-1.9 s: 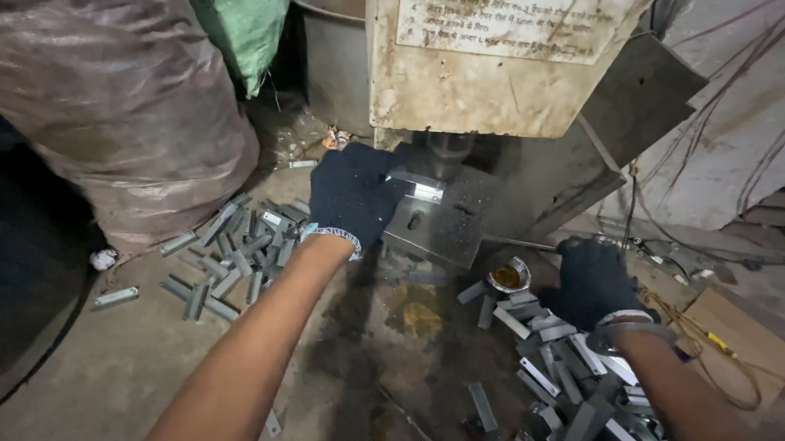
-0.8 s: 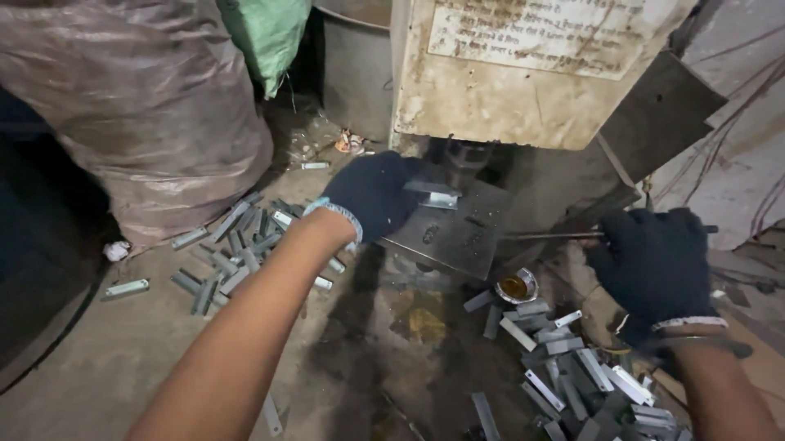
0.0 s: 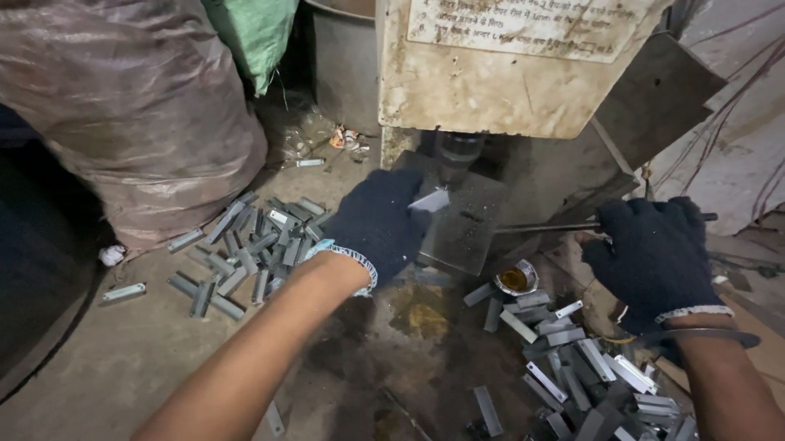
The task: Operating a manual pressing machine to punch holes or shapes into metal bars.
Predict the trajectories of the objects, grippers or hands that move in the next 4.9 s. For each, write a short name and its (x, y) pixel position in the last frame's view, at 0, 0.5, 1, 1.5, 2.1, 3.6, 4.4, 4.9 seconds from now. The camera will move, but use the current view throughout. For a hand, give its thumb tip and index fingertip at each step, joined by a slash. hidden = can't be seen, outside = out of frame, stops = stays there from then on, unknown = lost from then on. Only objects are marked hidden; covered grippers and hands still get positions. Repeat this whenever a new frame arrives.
press lever rod: (605, 224) (569, 248) (557, 256) (539, 265) (612, 221) (607, 224) stops
grey metal channel bar: (427, 202) (430, 198) (431, 194) (429, 181) (424, 187) (426, 198) (419, 186) (418, 209)
left hand: (421, 209)/(416, 177) (424, 206)/(417, 181) (428, 199)/(427, 170) (424, 183)/(429, 144) (424, 201)/(428, 166) (435, 215)/(409, 209) (415, 194)/(403, 170) (420, 218)/(402, 180)
right hand: (589, 249)/(608, 233) (557, 275)/(576, 251) (540, 287)/(565, 262) (530, 292)/(545, 271) (615, 234)/(626, 220) (597, 242)/(614, 228) stops

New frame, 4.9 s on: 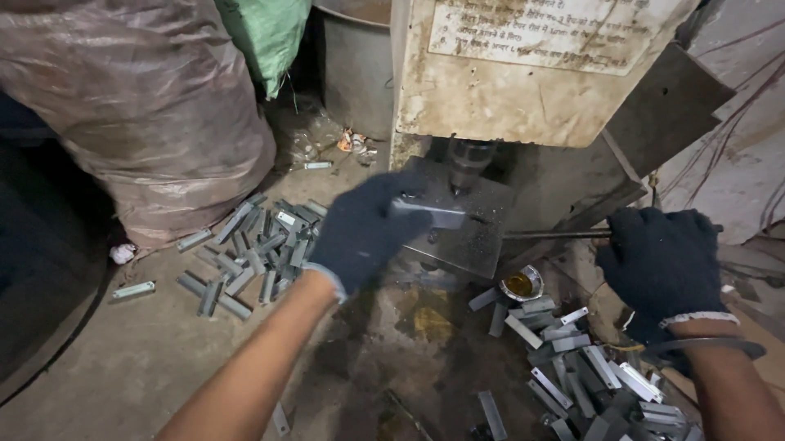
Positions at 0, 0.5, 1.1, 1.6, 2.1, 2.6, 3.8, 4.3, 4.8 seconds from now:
press lever rod: (611, 233) (612, 233) (613, 235) (581, 255) (559, 266) (615, 227) (547, 271) (618, 227) (617, 224)
grey metal channel bar: (429, 213) (435, 188) (441, 206) (440, 195) (442, 196) (436, 192) (439, 188) (435, 189) (440, 200)
left hand: (432, 221)/(413, 183) (453, 206)/(428, 157) (440, 221)/(423, 191) (437, 202)/(437, 164) (446, 208)/(425, 195) (436, 202)/(438, 170) (434, 189)/(435, 164) (435, 197)/(442, 172) (441, 213)/(432, 193)
right hand: (605, 248)/(620, 234) (603, 255)/(622, 240) (600, 253)/(620, 239) (572, 282)/(587, 262) (547, 297)/(564, 275) (613, 251)/(624, 237) (533, 291)/(551, 271) (604, 245)/(621, 237) (603, 250)/(621, 229)

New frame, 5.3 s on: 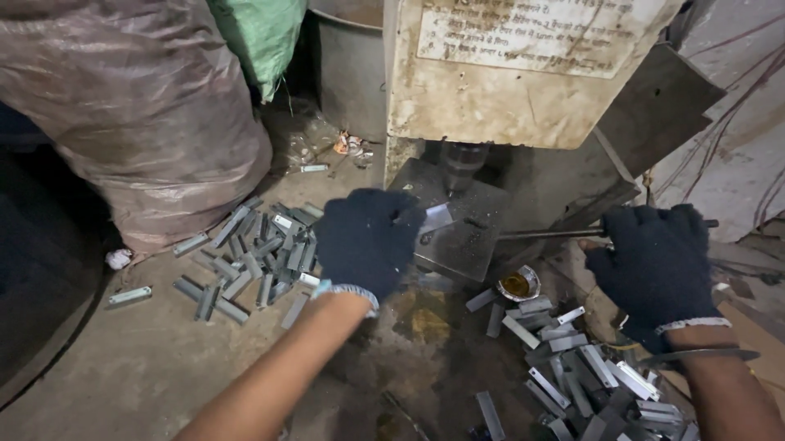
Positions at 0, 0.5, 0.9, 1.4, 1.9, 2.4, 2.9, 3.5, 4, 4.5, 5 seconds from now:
press lever rod: (607, 232) (587, 249) (569, 258) (548, 263) (568, 259) (609, 230) (605, 228) (606, 231) (607, 229) (608, 229) (602, 235)
grey metal channel bar: (429, 220) (435, 214) (433, 203) (435, 199) (429, 203) (433, 198) (435, 207) (430, 196) (427, 196) (436, 189) (433, 208)
left hand: (420, 209)/(413, 205) (437, 231)/(421, 216) (411, 200)/(419, 171) (418, 197)/(424, 167) (415, 204)/(413, 183) (412, 194)/(410, 173) (438, 221)/(421, 210) (411, 194)/(412, 175) (413, 203)/(425, 178) (419, 163)/(422, 144) (434, 216)/(428, 210)
right hand: (591, 255)/(613, 236) (574, 274)/(590, 260) (557, 288)/(575, 262) (547, 299)/(561, 273) (565, 284)/(573, 267) (595, 253)/(612, 240) (590, 249)/(608, 237) (591, 252)/(610, 240) (590, 248)/(608, 237) (585, 243)/(603, 235) (584, 250)/(597, 240)

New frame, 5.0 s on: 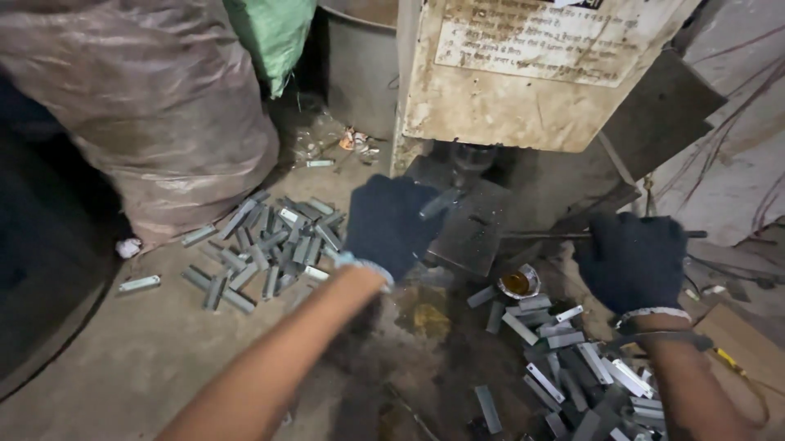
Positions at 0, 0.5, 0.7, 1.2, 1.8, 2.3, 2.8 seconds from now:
press lever rod: (602, 235) (600, 237) (604, 234) (600, 234) (611, 221) stops
grey metal channel bar: (439, 203) (436, 187) (443, 184) (432, 199) hidden hidden hidden
thin green-handled brush: (415, 415) (415, 415) (415, 415) (415, 415) (415, 415) (395, 390) (503, 204)
left hand: (440, 211)/(434, 205) (424, 187)/(413, 170) (433, 182)/(426, 154) (430, 201)/(418, 178) (329, 236)/(329, 231) (290, 293)/(280, 276) (312, 336)/(310, 329)
right hand: (583, 248)/(596, 239) (583, 252)/(595, 244) (584, 249)/(596, 239) (573, 254)/(588, 235) (451, 431)/(451, 420) (463, 409)/(467, 401) (522, 281)/(528, 286)

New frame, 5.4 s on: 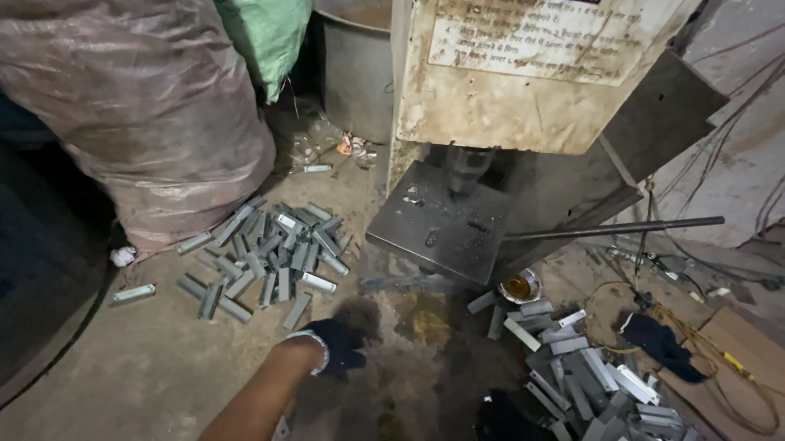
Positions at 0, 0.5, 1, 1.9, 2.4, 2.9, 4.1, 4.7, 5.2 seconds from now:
press lever rod: (612, 229) (612, 229) (612, 229) (612, 229) (612, 229) (612, 229) (561, 274) (597, 249) (616, 237)
grey metal channel bar: hidden (480, 376) (447, 258) (424, 203) (502, 270) (451, 238) (429, 200) (425, 195) (429, 206)
left hand: (350, 375)/(361, 359) (483, 372)/(497, 358) (437, 276)/(442, 257) (423, 222)/(412, 212) (492, 282)/(472, 287) (446, 245)/(454, 243) (413, 196)/(406, 176) (407, 194)/(398, 178) (417, 212)/(419, 186)

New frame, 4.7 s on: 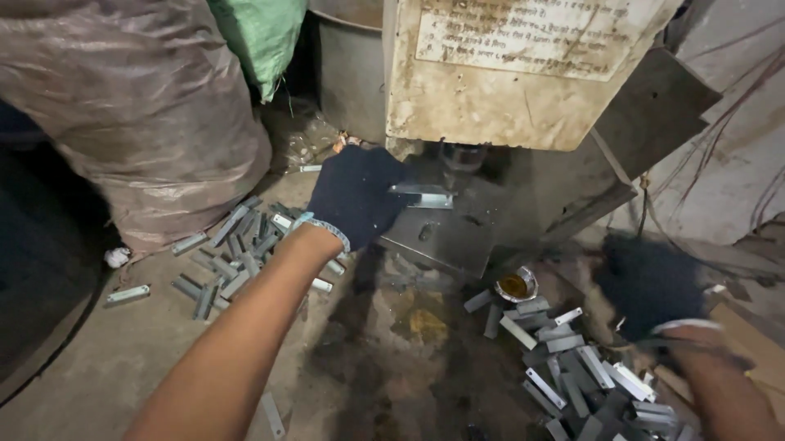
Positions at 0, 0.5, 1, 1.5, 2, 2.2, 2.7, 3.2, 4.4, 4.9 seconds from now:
press lever rod: (595, 249) (613, 236) (610, 237) (612, 238) (613, 240) (585, 260) (560, 269) (542, 281) (600, 240) (597, 241)
grey metal channel bar: (423, 196) (427, 206) (429, 218) (429, 216) (431, 216) (433, 213) (432, 208) (435, 205) (421, 208) (420, 213)
left hand: (406, 195)/(396, 179) (415, 212)/(417, 186) (417, 231)/(420, 198) (423, 231)/(420, 194) (422, 228)/(422, 204) (423, 220)/(420, 201) (427, 218)/(431, 177) (429, 212)/(420, 190) (413, 216)/(404, 173) (429, 224)/(415, 162)
right hand: (595, 274)/(604, 265) (613, 257)/(632, 232) (608, 260)/(629, 235) (608, 264)/(631, 237) (605, 265)/(631, 250) (587, 300)/(598, 267) (553, 304)/(581, 276) (528, 316)/(554, 294) (599, 264)/(628, 239) (597, 267)/(625, 240)

